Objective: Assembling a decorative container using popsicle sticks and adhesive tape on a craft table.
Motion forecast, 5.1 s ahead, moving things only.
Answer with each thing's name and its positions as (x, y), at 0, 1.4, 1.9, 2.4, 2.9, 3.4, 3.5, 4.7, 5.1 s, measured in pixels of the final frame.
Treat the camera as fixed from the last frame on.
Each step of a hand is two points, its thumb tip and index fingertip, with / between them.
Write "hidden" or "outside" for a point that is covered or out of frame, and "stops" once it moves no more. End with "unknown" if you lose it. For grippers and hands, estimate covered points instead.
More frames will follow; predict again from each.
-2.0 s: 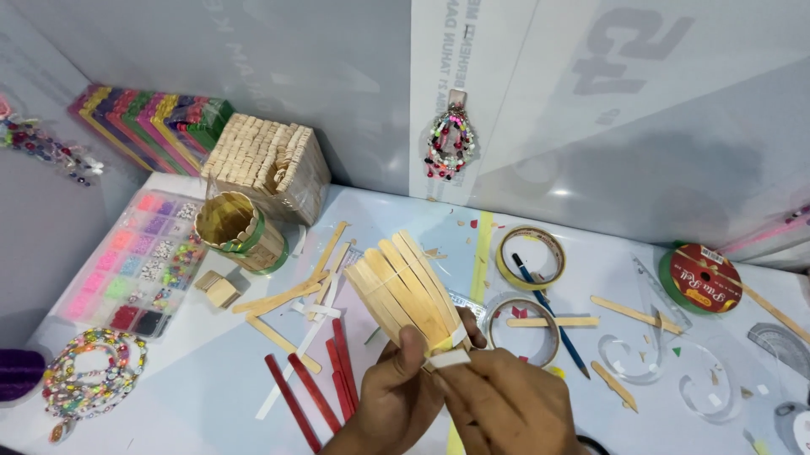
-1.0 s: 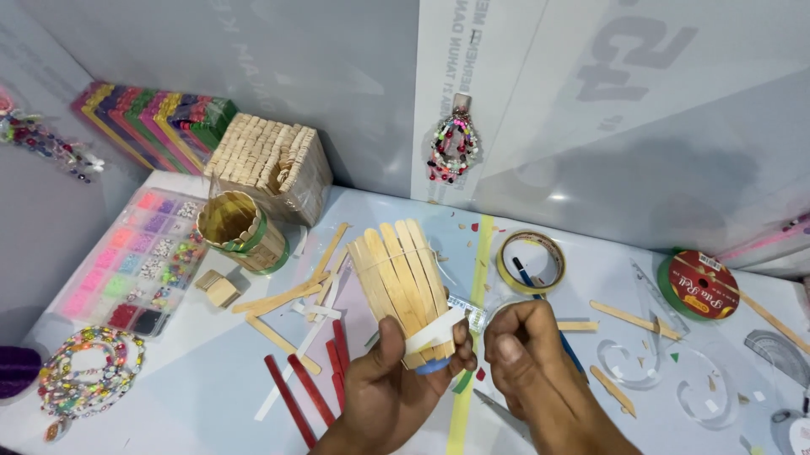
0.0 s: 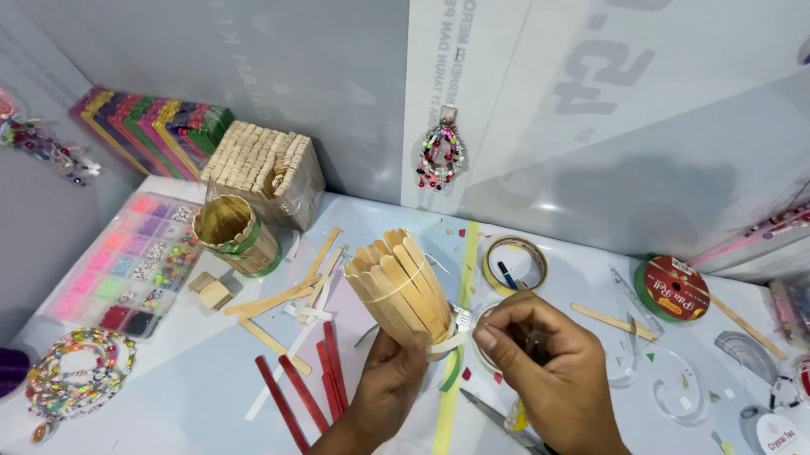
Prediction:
popsicle stick container: (402, 293) (372, 286) (356, 285) (358, 303) (367, 323) (366, 329) (366, 330) stops
yellow craft knife: (516, 415) hidden (528, 400) hidden hidden hidden hidden hidden hidden
white tape backing strip: (453, 340) (441, 355) (401, 377) (443, 383) (465, 391) (467, 388) stops
left hand: (420, 336)/(432, 293) (410, 330)/(422, 284) (387, 341)/(403, 282) (413, 352)/(402, 287) (429, 362)/(401, 293) stops
right hand: (477, 333)/(484, 339) (474, 381)/(477, 365) (516, 339)/(495, 334) (473, 343)/(462, 302) (449, 349)/(442, 319) stops

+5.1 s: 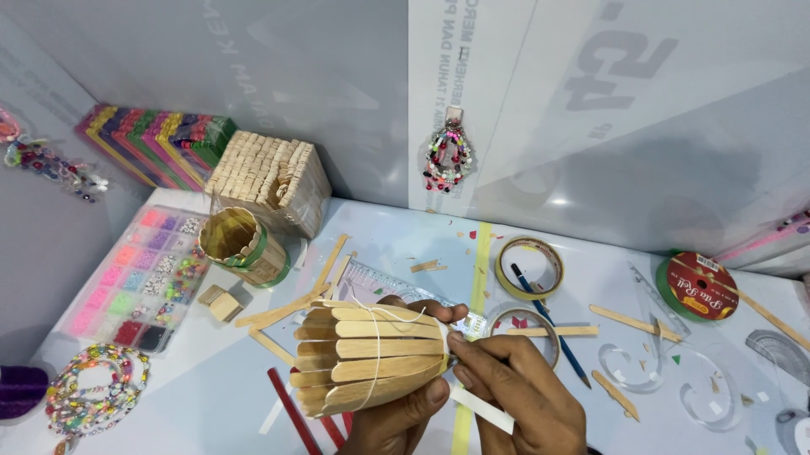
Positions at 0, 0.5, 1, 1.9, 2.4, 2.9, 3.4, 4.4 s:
popsicle stick container: (371, 356) (376, 361) (376, 366) (381, 371) (379, 358) (386, 328) (376, 323) (366, 323)
white tape backing strip: (482, 409) (485, 411) (484, 409) (485, 408) (487, 410) (442, 395) (447, 346) hidden
left hand: (441, 385)/(405, 310) (443, 388)/(411, 312) (447, 389)/(407, 309) (453, 391)/(411, 311) (449, 385)/(410, 306) (409, 374)/(426, 304) (357, 351)/(408, 291) (384, 359)/(402, 307)
right hand: (458, 366)/(452, 330) (461, 357)/(456, 330) (464, 365)/(454, 335) (470, 357)/(464, 338) (472, 357)/(465, 343) (464, 354)/(460, 360) (472, 337)/(470, 352) (461, 406)/(474, 372)

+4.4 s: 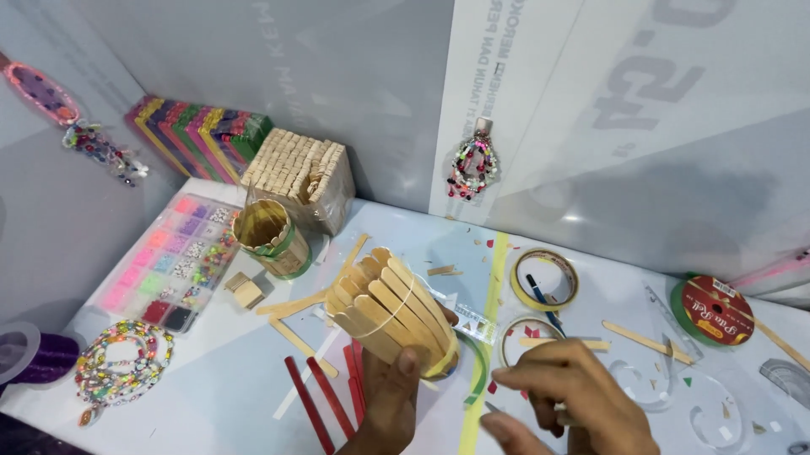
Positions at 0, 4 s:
popsicle stick container: (392, 316) (408, 335)
left hand: (411, 350)/(427, 304) (373, 355)/(429, 297)
right hand: (483, 400)/(497, 369) (468, 369)/(463, 368)

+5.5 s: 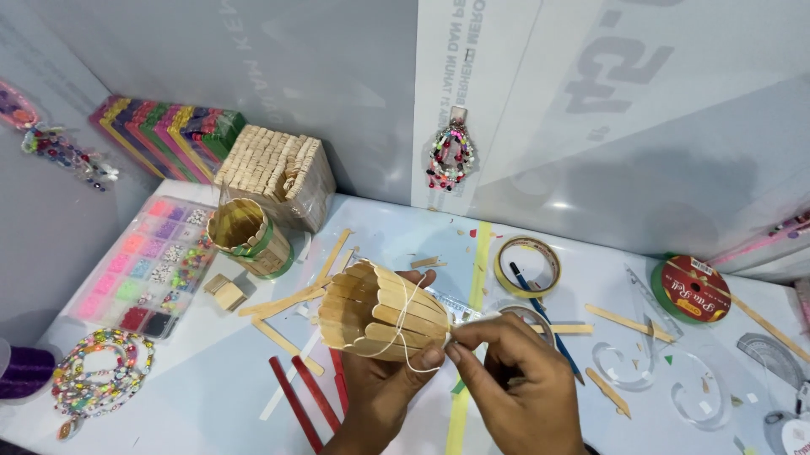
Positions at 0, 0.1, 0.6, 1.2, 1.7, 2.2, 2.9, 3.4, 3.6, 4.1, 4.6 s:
popsicle stick container: (383, 316) (384, 317) (384, 314) (385, 336) (384, 323) (383, 315) (399, 310) (391, 315) (390, 314) (381, 312) (385, 300)
white tape backing strip: hidden hidden (475, 314) (476, 327) (477, 336) (474, 340) (496, 316) (487, 321) (484, 318) (475, 321) (484, 330)
left hand: (439, 347)/(407, 280) (441, 351)/(410, 283) (432, 349)/(399, 279) (440, 370)/(378, 281) (422, 365)/(376, 275) (417, 359)/(405, 285) (396, 319)/(390, 276) (388, 305)/(381, 272) (372, 308)/(384, 262) (349, 303)/(381, 263) (368, 299)/(379, 260)
right hand: (451, 348)/(455, 338) (454, 347)/(455, 345) (453, 350)/(457, 348) (458, 349)/(461, 357) (464, 342)/(468, 345) (451, 348)/(464, 337) (495, 318)/(491, 327) (491, 316)/(482, 328) (495, 308)/(487, 321) (482, 311)/(474, 327) (482, 335)/(474, 330)

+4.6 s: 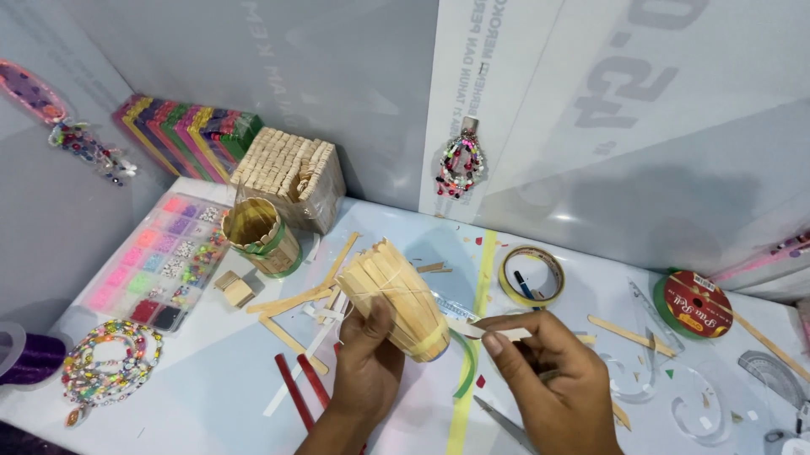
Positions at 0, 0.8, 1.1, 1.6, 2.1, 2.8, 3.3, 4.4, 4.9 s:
popsicle stick container: (394, 301) (378, 298) (384, 298) (379, 296) (378, 299) (376, 297) (404, 303) (438, 322) (419, 310)
white tape backing strip: (491, 334) (431, 372) (459, 328) (440, 361) (442, 338) (435, 331) (437, 360) hidden hidden
left hand: (378, 299)/(389, 262) (400, 319)/(372, 271) (391, 314)/(377, 265) (389, 316)/(367, 266) (383, 317)/(366, 266) (389, 315)/(362, 264) (381, 316)/(407, 278) (479, 349)/(421, 265) (464, 325)/(414, 275)
right hand: (489, 338)/(481, 333) (439, 377)/(435, 370) (487, 342)/(483, 341) (448, 376)/(445, 371) (457, 363)/(458, 370) (427, 375)/(432, 380) (439, 370)/(461, 304) (569, 374)/(563, 368) (549, 372)/(538, 349)

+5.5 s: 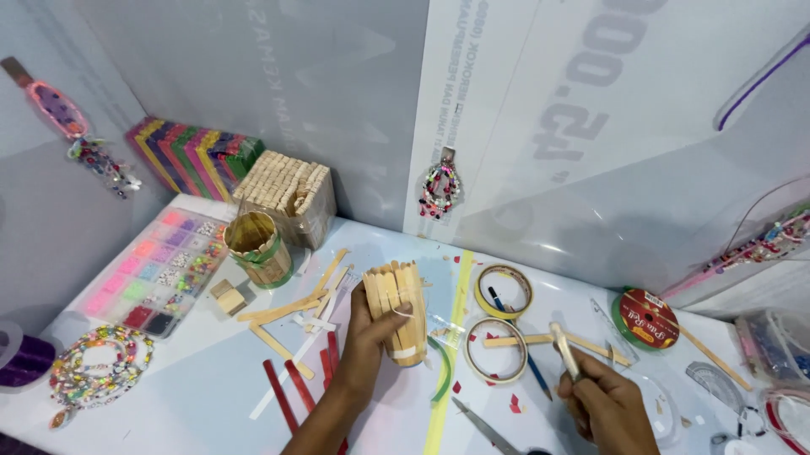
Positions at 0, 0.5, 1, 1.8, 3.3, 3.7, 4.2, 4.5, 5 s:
popsicle stick container: (396, 312) (431, 322) (419, 324) (416, 382) (446, 351) (466, 378) (471, 380) (461, 386) (460, 386)
white double-sided tape roll: (495, 350) (495, 350) (499, 344) (494, 362) (507, 335) stops
yellow craft knife: (567, 356) (543, 373) (547, 371) (554, 366) hidden hidden hidden hidden hidden
left hand: (406, 308)/(390, 277) (458, 355)/(419, 280) (453, 346)/(424, 303) (444, 412)/(451, 359) (471, 397)/(468, 336) (479, 431)/(481, 337) (476, 442)/(481, 326) (474, 447)/(472, 305) (495, 429)/(479, 316)
right hand: (578, 387)/(558, 347) (553, 369)/(549, 346) (495, 374)/(498, 373) (525, 365)/(523, 328) (506, 323)/(486, 311) (476, 350)/(476, 354) (482, 344)/(480, 356) (479, 358)/(475, 362) (481, 362)/(475, 362)

